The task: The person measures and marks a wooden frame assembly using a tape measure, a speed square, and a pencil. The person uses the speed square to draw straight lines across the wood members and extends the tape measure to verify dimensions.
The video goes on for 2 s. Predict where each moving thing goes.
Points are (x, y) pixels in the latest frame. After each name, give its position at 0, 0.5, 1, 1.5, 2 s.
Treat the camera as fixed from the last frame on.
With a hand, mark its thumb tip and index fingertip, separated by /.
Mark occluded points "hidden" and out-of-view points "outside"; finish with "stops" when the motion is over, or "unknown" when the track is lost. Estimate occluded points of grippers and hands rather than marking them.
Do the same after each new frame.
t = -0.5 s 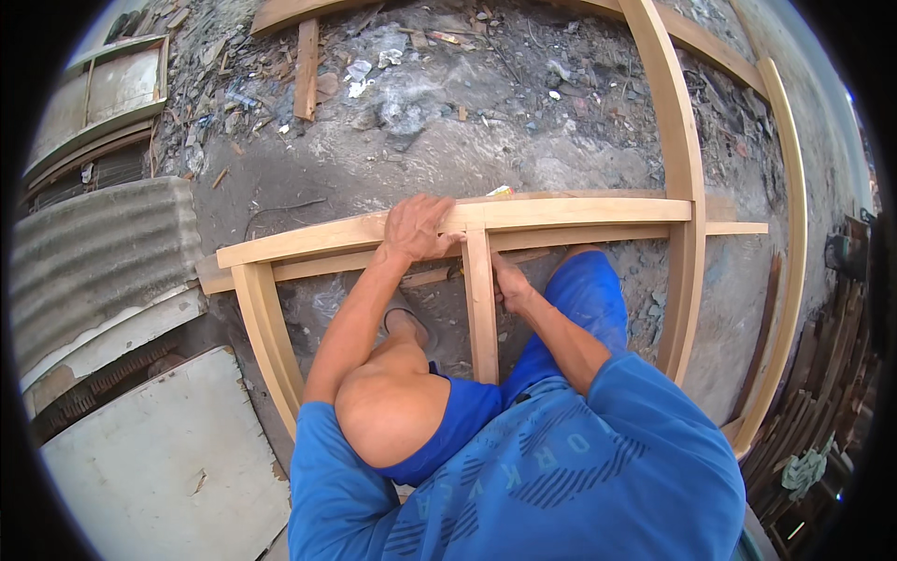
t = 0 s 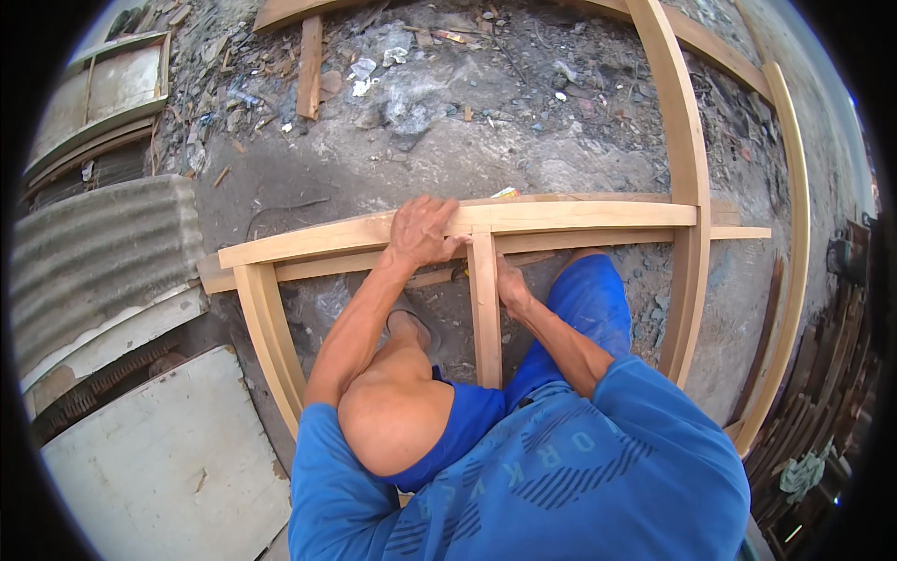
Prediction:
dark pencil: hidden (556, 221) (535, 153) (536, 152) (544, 155)
short wooden crosspiece: (486, 309) (486, 309) (468, 310) (467, 307) (484, 313)
left hand: (464, 238)/(453, 209) (374, 257)/(361, 255) (423, 282)/(441, 284) (430, 266)/(444, 266) (462, 223)/(462, 222)
right hand: (497, 250)/(482, 269) (548, 223)/(543, 220) (537, 155)/(542, 155) (531, 153)/(538, 155) (540, 156)/(546, 159)

